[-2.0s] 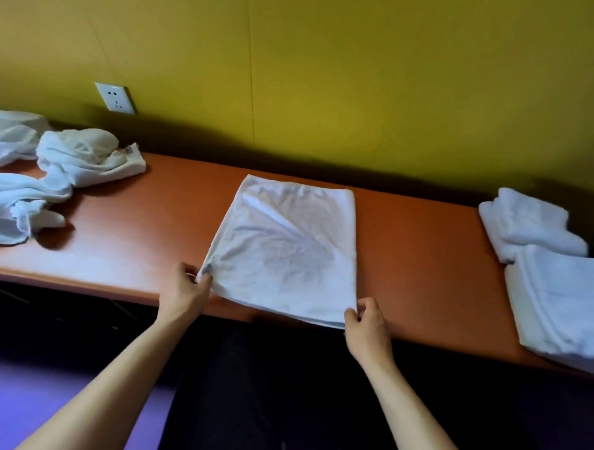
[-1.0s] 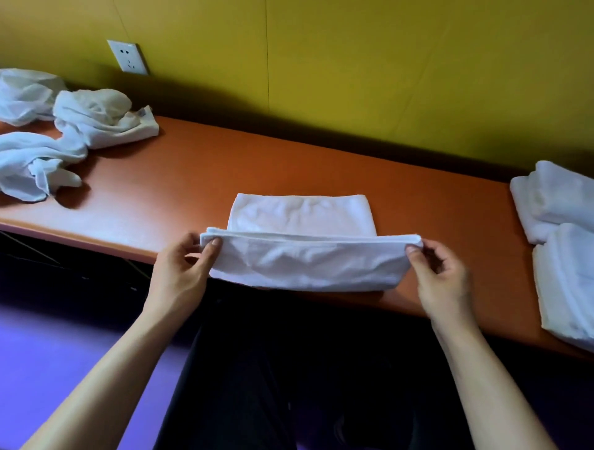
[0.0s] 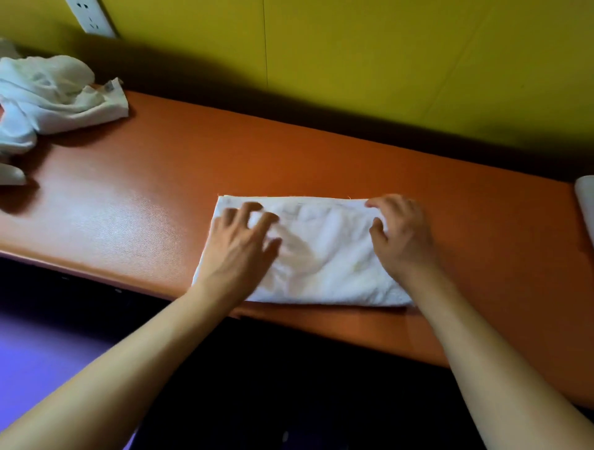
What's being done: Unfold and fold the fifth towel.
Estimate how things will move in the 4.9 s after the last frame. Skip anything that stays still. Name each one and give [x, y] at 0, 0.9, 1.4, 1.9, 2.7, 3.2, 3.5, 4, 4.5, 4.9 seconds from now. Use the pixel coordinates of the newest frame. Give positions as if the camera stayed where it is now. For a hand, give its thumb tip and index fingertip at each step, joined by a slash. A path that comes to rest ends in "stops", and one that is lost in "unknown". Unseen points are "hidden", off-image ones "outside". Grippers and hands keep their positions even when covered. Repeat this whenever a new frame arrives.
small white towel: [311, 251] [387, 273] [390, 284] [382, 343] [371, 309] [459, 349] outside outside outside outside
left hand: [276, 237]/[273, 217] [358, 345]/[353, 312] [343, 348]/[341, 330] [332, 288]/[301, 307] [323, 296]/[289, 270] [377, 306]/[367, 292] [514, 297]/[490, 270] outside outside outside
right hand: [377, 222]/[369, 204] [394, 353]/[410, 323] [421, 372]/[424, 348] [420, 349]/[425, 327] [423, 320]/[423, 332] [502, 342]/[494, 348] outside outside outside outside

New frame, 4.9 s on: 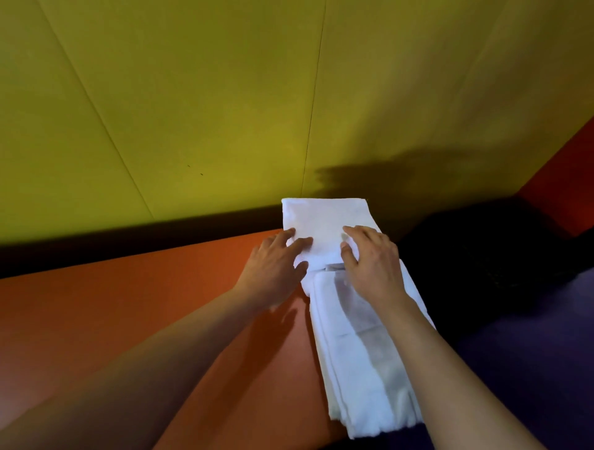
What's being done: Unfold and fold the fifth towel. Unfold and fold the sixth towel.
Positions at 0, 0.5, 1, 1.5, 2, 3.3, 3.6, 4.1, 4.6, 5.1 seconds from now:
left hand: [305, 261]/[309, 237] [211, 346]/[213, 311] outside outside outside outside outside outside unknown
right hand: [347, 246]/[347, 233] [273, 310]/[269, 277] [30, 389]/[23, 337] outside outside outside outside outside outside unknown

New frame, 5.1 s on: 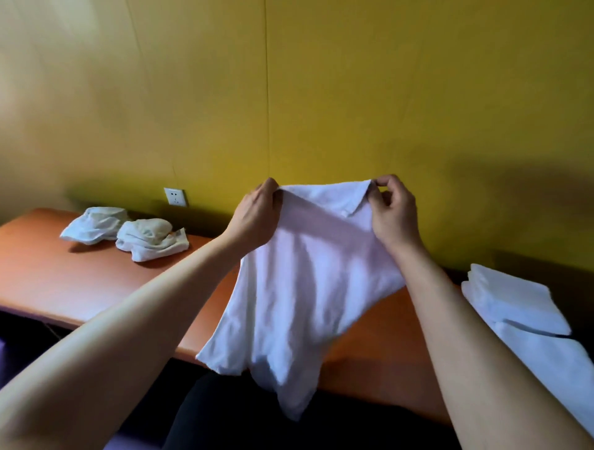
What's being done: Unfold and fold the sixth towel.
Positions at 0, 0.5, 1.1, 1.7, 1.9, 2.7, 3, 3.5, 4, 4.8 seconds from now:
white towel with blue tag: [302, 278] [333, 299] [375, 301] [324, 303] [312, 322] [321, 318] [323, 319] [323, 320] [313, 339] [321, 318]
left hand: [274, 192]/[273, 198] [315, 196]/[314, 201] [314, 218]/[311, 234] [250, 302]/[256, 302] [220, 326]/[225, 330] [220, 348]/[236, 330] [215, 348]/[223, 338] [203, 343]/[211, 338] [183, 351]/[193, 337] [231, 270]/[231, 277]
right hand: [371, 185]/[370, 189] [352, 251]/[363, 240] [488, 243]/[483, 243] [332, 207]/[323, 199] [293, 241]/[286, 237] [348, 325]/[346, 314] [413, 377]/[440, 382] [446, 384]/[446, 390] [467, 374]/[470, 378] [417, 282]/[414, 285]

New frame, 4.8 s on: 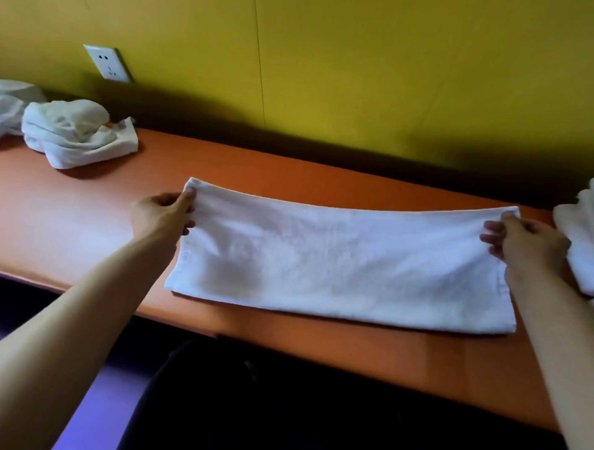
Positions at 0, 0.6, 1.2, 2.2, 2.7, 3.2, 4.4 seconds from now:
white towel with blue tag: [342, 264] [334, 260] [358, 272] [288, 260] [282, 247] [268, 247] [329, 292]
left hand: [191, 185]/[192, 197] [266, 238]/[259, 219] [335, 296]/[335, 261] [206, 286]/[210, 270] [207, 285]/[210, 271] [200, 275]/[208, 243] [298, 365]/[307, 337]
right hand: [511, 210]/[500, 214] [447, 248]/[456, 231] [523, 325]/[558, 338] [286, 210]/[291, 197] [222, 226]/[231, 220] [243, 279]/[253, 259] [360, 378]/[362, 332]

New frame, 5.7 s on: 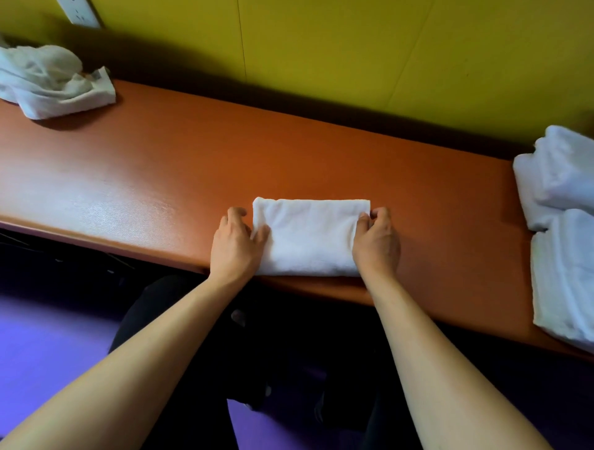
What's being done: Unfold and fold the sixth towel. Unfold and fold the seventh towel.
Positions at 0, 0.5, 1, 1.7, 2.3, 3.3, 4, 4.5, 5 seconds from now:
white towel with blue tag: [311, 237] [311, 248] [402, 250] [573, 213] [561, 174] [583, 169] stops
left hand: [263, 227]/[245, 214] [270, 241]/[264, 249] [383, 238]/[366, 219] outside/[577, 154] [588, 166]/[589, 150] [446, 179]/[445, 154] [167, 182]/[166, 165] [113, 144]/[106, 123] [64, 130]/[63, 104]
right hand: [366, 213]/[370, 217] [362, 249]/[364, 265] [510, 257]/[486, 261] outside outside [494, 178]/[497, 150] [219, 166]/[217, 145] [166, 149]/[162, 123] [148, 151]/[145, 125]

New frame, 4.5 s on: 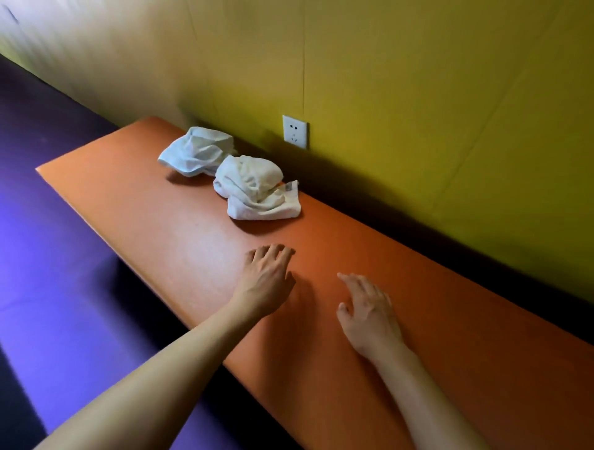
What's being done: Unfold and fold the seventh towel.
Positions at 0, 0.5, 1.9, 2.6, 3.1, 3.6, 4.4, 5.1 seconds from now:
large off-white towel: [255, 187] [256, 191] [382, 367] [527, 446] outside outside [479, 439] [452, 405]
left hand: [290, 274]/[291, 250] [250, 235]/[258, 212] [395, 388]/[401, 367] [399, 436]/[393, 409] [408, 430]/[370, 411] unknown
right hand: [341, 300]/[343, 268] [317, 286]/[321, 256] [526, 414]/[523, 404] unknown

